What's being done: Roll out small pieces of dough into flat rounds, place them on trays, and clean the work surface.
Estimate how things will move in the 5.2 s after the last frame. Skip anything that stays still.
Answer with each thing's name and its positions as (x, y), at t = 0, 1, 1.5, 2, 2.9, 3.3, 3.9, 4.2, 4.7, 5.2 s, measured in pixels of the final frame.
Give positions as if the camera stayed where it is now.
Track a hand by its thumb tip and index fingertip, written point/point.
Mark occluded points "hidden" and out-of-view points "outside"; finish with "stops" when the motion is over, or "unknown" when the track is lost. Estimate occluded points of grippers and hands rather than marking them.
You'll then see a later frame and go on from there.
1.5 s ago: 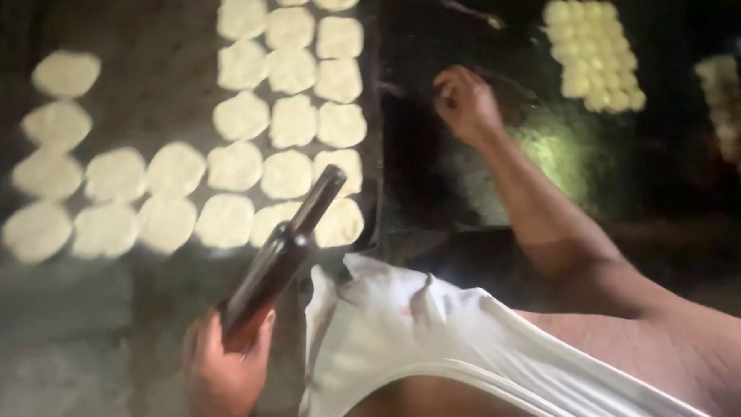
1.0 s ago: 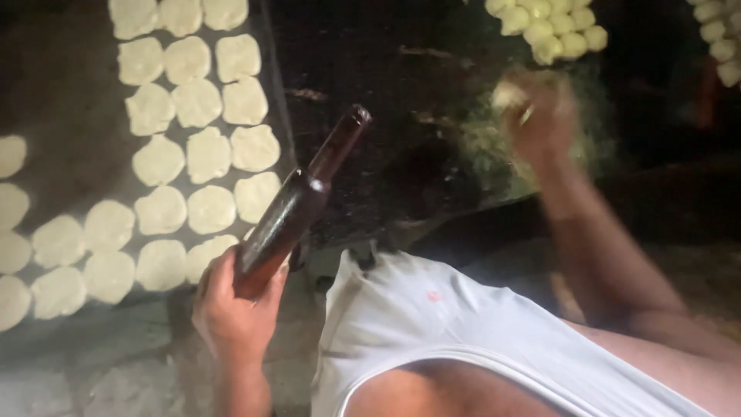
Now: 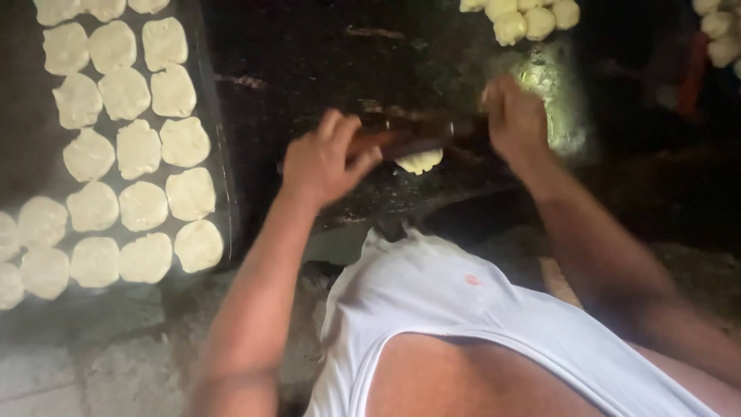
dark wooden rolling pin: (388, 139) (285, 248) (230, 289) (231, 271) (303, 189) (322, 172) (344, 131) (357, 200) (291, 271) (167, 310)
small dough piece: (418, 159) (405, 181) (82, 155) outside stops
small dough piece: hidden hidden hidden hidden (473, 102) (407, 172) (369, 171) (369, 171) (384, 187) outside
left hand: (371, 150)/(351, 124) (267, 287)/(230, 254) (229, 325)/(181, 313) (228, 311)/(181, 295) (293, 226)/(256, 196) (311, 199)/(283, 166) (313, 143)/(296, 125) (339, 223)/(330, 183) (266, 306)/(243, 264) (169, 344)/(108, 333)
right hand: (490, 103)/(485, 100) (434, 153)/(429, 145) (178, 133)/(155, 139) (203, 77)/(184, 77) (477, 113)/(465, 91) (402, 217)/(403, 170) (431, 86)/(432, 85) (454, 167)/(451, 164) (433, 170)/(433, 161) (93, 131)/(82, 127)

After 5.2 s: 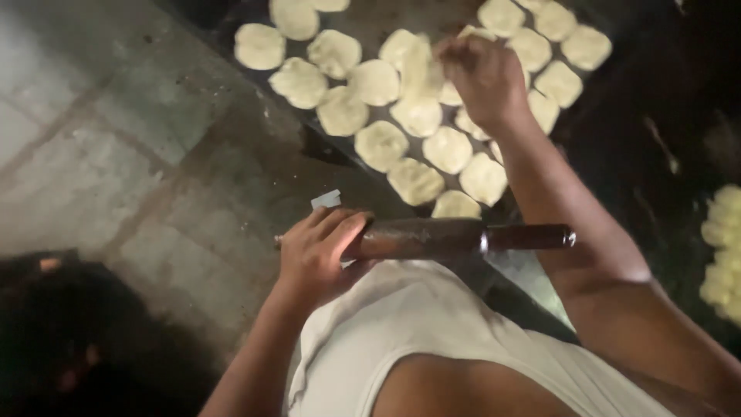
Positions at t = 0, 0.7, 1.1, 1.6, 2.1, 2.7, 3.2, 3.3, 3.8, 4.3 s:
dark wooden rolling pin: (415, 239) (379, 208) (403, 186) (424, 163) (484, 187) (518, 214) (521, 233) (507, 254) (483, 264) (440, 236)
small dough piece: (421, 72) (382, 25) (438, 29) stops
small dough piece: hidden hidden hidden hidden (626, 246) (566, 256) (558, 249) (558, 249) (570, 270) (502, 129)
left hand: (375, 256)/(368, 217) (354, 232)/(341, 198) (379, 212)/(366, 173) (406, 188)/(394, 149) (463, 206)/(463, 166) (492, 219)/(510, 184) (505, 230)/(509, 196) (488, 251)/(506, 217) (437, 262)/(474, 225) (396, 249)/(407, 204)
right hand: (448, 66)/(443, 57) (389, 26)/(377, 15) (433, 46)/(432, 25) (667, 224)/(679, 211) (615, 260)/(613, 244) (556, 287)/(563, 268) (607, 254)/(608, 256) (596, 285)/(597, 282) (571, 276)/(577, 274) (513, 137)/(511, 128)

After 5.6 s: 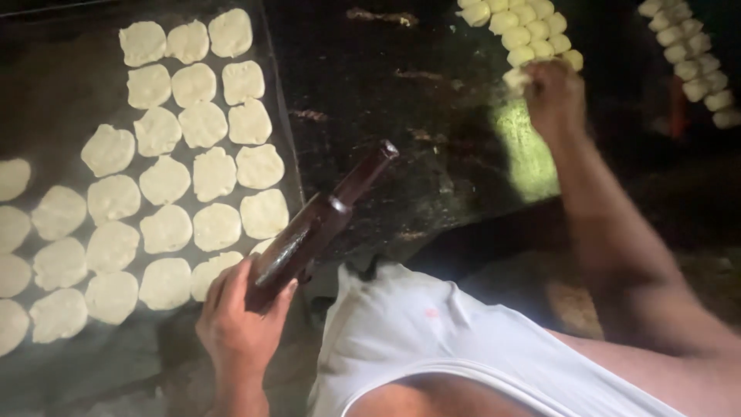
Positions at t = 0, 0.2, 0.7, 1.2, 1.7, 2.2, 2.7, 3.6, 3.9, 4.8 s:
dark wooden rolling pin: (296, 249) (306, 228) (328, 198) (347, 196) (342, 285) (237, 352) (236, 355) (275, 263) (288, 230) (359, 140)
small dough piece: (516, 79) (439, 162) (393, 183) (368, 185) (392, 192) (247, 246) outside stops
small dough piece: hidden hidden hidden hidden hidden hidden hidden (497, 46) (426, 163) (383, 164)
left hand: (289, 280)/(251, 257) (300, 264)/(262, 240) (321, 222)/(294, 194) (336, 215)/(311, 180) (313, 312)/(306, 269) (235, 385)/(184, 372) (241, 387)/(195, 382) (270, 293)/(232, 268) (283, 261)/(243, 240) (340, 155)/(319, 135)
right hand: (528, 93)/(520, 79) (449, 171)/(447, 149) (410, 217)/(404, 180) (431, 148)/(427, 143) (411, 178)/(403, 164) (275, 174)/(265, 165) (122, 113)/(104, 119) (506, 55)/(496, 42) (440, 186)/(421, 149) (433, 91)/(437, 93)

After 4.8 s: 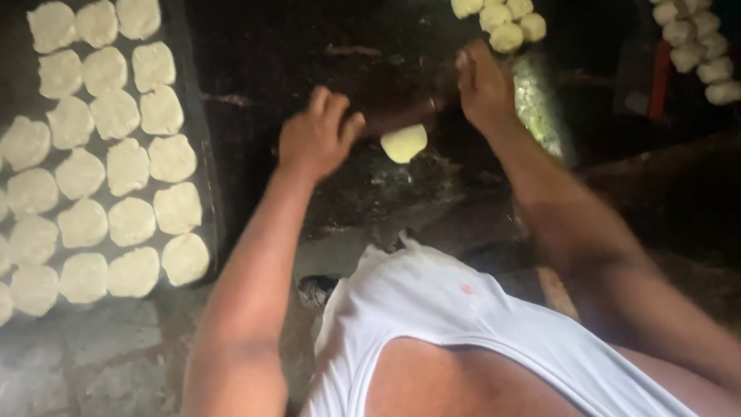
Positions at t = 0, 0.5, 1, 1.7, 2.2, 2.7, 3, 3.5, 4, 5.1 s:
dark wooden rolling pin: (382, 118) (384, 213) (253, 262) (229, 278) (260, 235) (281, 196) (310, 175) (355, 145) (366, 207) (186, 292)
small dough piece: (404, 142) (417, 148) (304, 176) outside stops
small dough piece: hidden hidden hidden hidden hidden (430, 133) (398, 156) (369, 181) (369, 181) outside
left hand: (363, 129)/(344, 110) (353, 232)/(358, 186) (243, 299)/(200, 272) (232, 309)/(190, 296) (250, 261)/(213, 237) (272, 228)/(239, 199) (298, 202)/(268, 171) (335, 155)/(319, 141) (350, 225)/(351, 185) (188, 327)/(141, 313)
right hand: (458, 75)/(462, 77) (430, 139)/(426, 116) (349, 137)/(338, 118) (243, 5)/outside (556, 44)/(554, 31) (447, 155)/(441, 139) (403, 196)/(405, 159) (434, 110)/(435, 111) (456, 173)/(457, 168) outside

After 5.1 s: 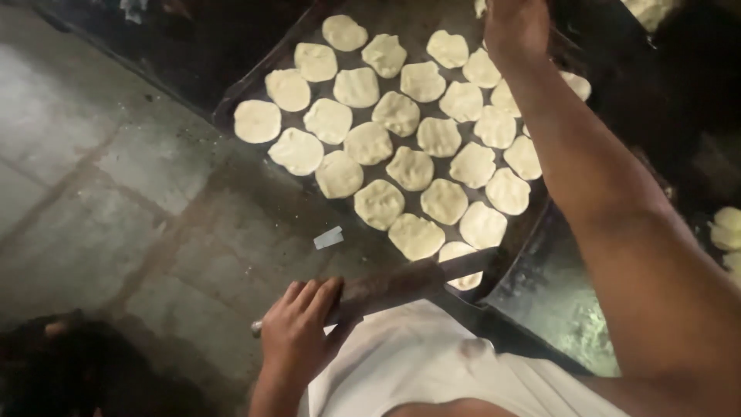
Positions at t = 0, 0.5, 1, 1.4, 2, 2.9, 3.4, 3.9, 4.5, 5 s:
dark wooden rolling pin: (380, 292) (364, 282) (388, 288) (433, 280) (501, 282) (507, 242) (483, 311) (390, 350) (291, 309) (291, 262)
small dough piece: (480, 8) outside (359, 46) stops
small dough piece: hidden hidden hidden outside (569, 317) (514, 284) (531, 298) (586, 381) (408, 8) (374, 26)
left hand: (357, 318)/(340, 281) (343, 309)/(322, 274) (366, 310)/(349, 275) (414, 299)/(411, 262) (469, 301)/(474, 266) (500, 221)/(495, 200) (455, 318)/(491, 292) (351, 359)/(350, 322) (270, 331)/(247, 293) (262, 294)/(245, 253)
right hand: (502, 8)/(507, 9) (506, 8)/(509, 3) (636, 149)/(623, 138) (719, 316)/outside (563, 335)/(598, 309) (617, 251)/(620, 245) (546, 305)/(551, 288) (596, 367)/(605, 354) (414, 35)/(409, 29) (418, 18)/outside

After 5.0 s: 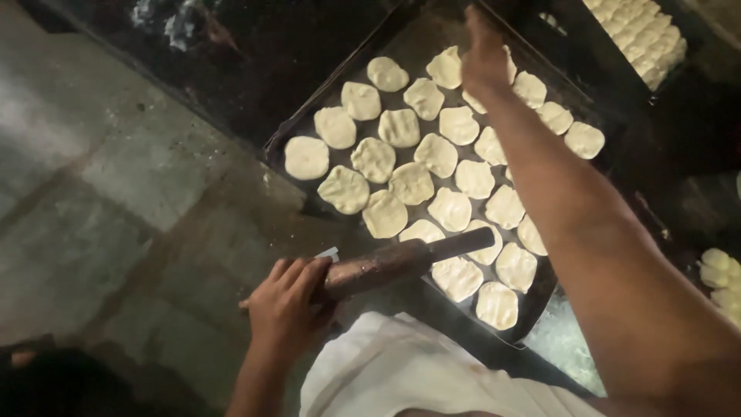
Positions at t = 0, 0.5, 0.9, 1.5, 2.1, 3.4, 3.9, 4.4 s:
dark wooden rolling pin: (368, 272) (396, 257) (443, 254) (488, 284) (493, 345) (396, 358) (341, 325) (356, 296)
small dough piece: hidden hidden hidden (547, 334) (502, 372) (506, 331) (451, 188) (397, 49)
left hand: (336, 302)/(328, 261) (386, 273)/(371, 242) (433, 270)/(431, 232) (464, 299)/(465, 262) (469, 339)/(469, 302) (356, 369)/(351, 331) (318, 353)/(295, 317) (348, 322)/(330, 292)
right hand: (474, 58)/(470, 20) (632, 217)/(625, 199) (663, 307)/(676, 289) (529, 361)/(550, 324) (582, 377)/(582, 378) (530, 317)/(522, 300) (405, 78)/(407, 75) (601, 211)/(593, 199)

